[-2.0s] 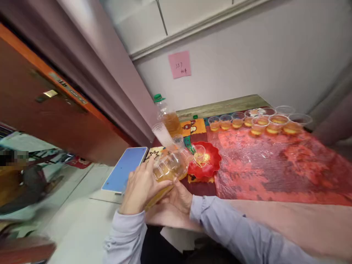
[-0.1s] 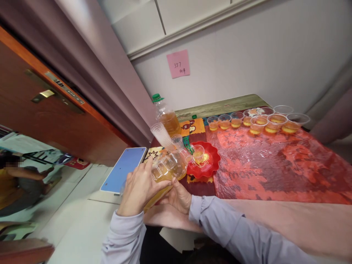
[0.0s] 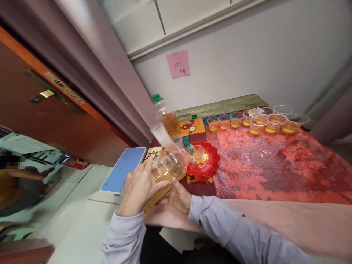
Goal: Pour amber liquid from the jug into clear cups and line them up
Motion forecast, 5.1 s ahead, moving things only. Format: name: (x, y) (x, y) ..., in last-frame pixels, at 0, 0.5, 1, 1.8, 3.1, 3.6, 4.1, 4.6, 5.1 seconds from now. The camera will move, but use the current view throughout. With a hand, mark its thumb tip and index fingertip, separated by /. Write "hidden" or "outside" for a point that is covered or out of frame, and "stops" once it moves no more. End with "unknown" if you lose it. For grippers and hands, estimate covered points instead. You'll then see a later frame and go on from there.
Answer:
open plastic jug with green handle: (163, 173) (164, 172) (136, 187) (137, 188) (133, 188) (133, 188) (135, 190) stops
clear plastic cup: (198, 154) (198, 154) (198, 154) (198, 156) (239, 127) hidden hidden hidden hidden
left hand: (168, 177)/(154, 159) (167, 181)/(151, 158) (142, 193)/(126, 183) (140, 199)/(129, 186) (142, 196)/(127, 188) (142, 197)/(127, 188) unknown
right hand: (174, 177)/(156, 182) (170, 181)/(164, 174) (164, 189)/(158, 177) (196, 158)/(201, 143) (234, 125)/(244, 119) unknown

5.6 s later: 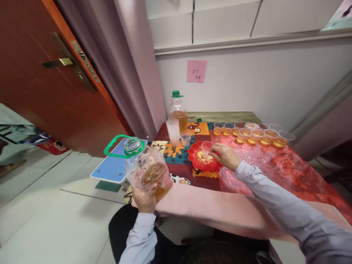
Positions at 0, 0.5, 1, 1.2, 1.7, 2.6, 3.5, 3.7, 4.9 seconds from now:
open plastic jug with green handle: (148, 172) (150, 171) (160, 163) (167, 158) (176, 156) (173, 160) (176, 160) (176, 160) (178, 154)
left hand: (155, 182)/(137, 171) (156, 180)/(138, 169) (165, 174)/(146, 159) (172, 169)/(153, 154) (180, 166)/(166, 144) (177, 167)/(167, 145) (180, 165)/(172, 145) (182, 164)/(172, 144) (186, 163)/(173, 148)
right hand: (209, 151)/(210, 153) (207, 155)/(210, 143) (168, 179)/(170, 159) (168, 180)/(172, 166) (175, 177)/(172, 163) (179, 173)/(169, 165) (183, 169)/(172, 163) (182, 167)/(172, 162) (186, 164)/(172, 165)

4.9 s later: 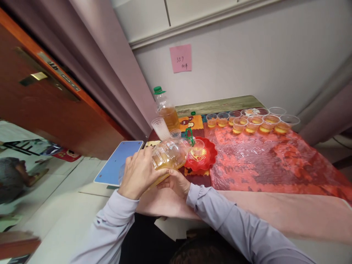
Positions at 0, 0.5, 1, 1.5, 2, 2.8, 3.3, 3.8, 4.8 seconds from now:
open plastic jug with green handle: (161, 159) (161, 160) (161, 160) (161, 159) (161, 160) (144, 174) (135, 182) (135, 182) (132, 182)
clear plastic cup: (197, 149) (197, 149) (197, 149) (197, 149) (197, 149) (197, 149) (197, 149) (198, 150) (224, 126)
left hand: (169, 168)/(155, 154) (169, 168)/(155, 151) (168, 168)/(154, 153) (168, 167)/(154, 154) (168, 166)/(154, 155) (147, 183)/(130, 172) (139, 193)/(125, 180) (142, 195)/(127, 182) (141, 192)/(125, 181)
right hand: (169, 170)/(158, 170) (168, 170)/(158, 171) (168, 171)/(158, 170) (168, 170)/(158, 171) (168, 170)/(158, 170) (157, 187)/(158, 165) (165, 178)/(166, 173) (194, 151)/(200, 136) (219, 124)/(227, 121)

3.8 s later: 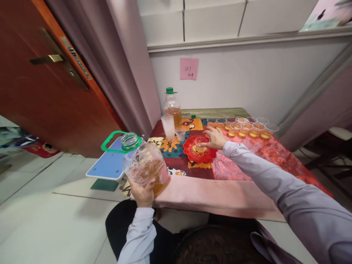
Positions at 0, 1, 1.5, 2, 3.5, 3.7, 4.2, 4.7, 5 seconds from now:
clear plastic cup: (201, 145) (222, 127) (221, 129) (222, 129) hidden hidden (222, 130) stops
clear plastic cup: hidden hidden hidden hidden (166, 119) (168, 103) (197, 145) stops
right hand: (198, 145)/(202, 134) (218, 126)/(225, 124) (218, 128)/(224, 126) (219, 124)/(226, 123) (165, 116)/(167, 116) (173, 106)/(175, 107) (200, 147)/(200, 148) (197, 148)/(202, 133) (197, 148)/(201, 137)

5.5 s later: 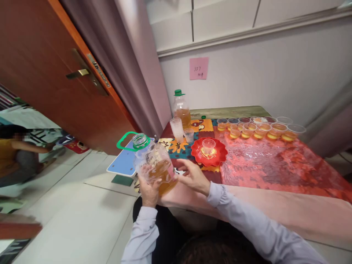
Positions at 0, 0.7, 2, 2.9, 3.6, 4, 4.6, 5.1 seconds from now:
open plastic jug with green handle: (155, 166) (175, 155) (177, 156) stops
left hand: (161, 179)/(146, 166) (179, 166)/(164, 146) (184, 161)/(172, 141) (186, 158)/(175, 142) stops
right hand: (174, 175)/(176, 159) (177, 174)/(177, 160) (180, 167)/(173, 163) stops

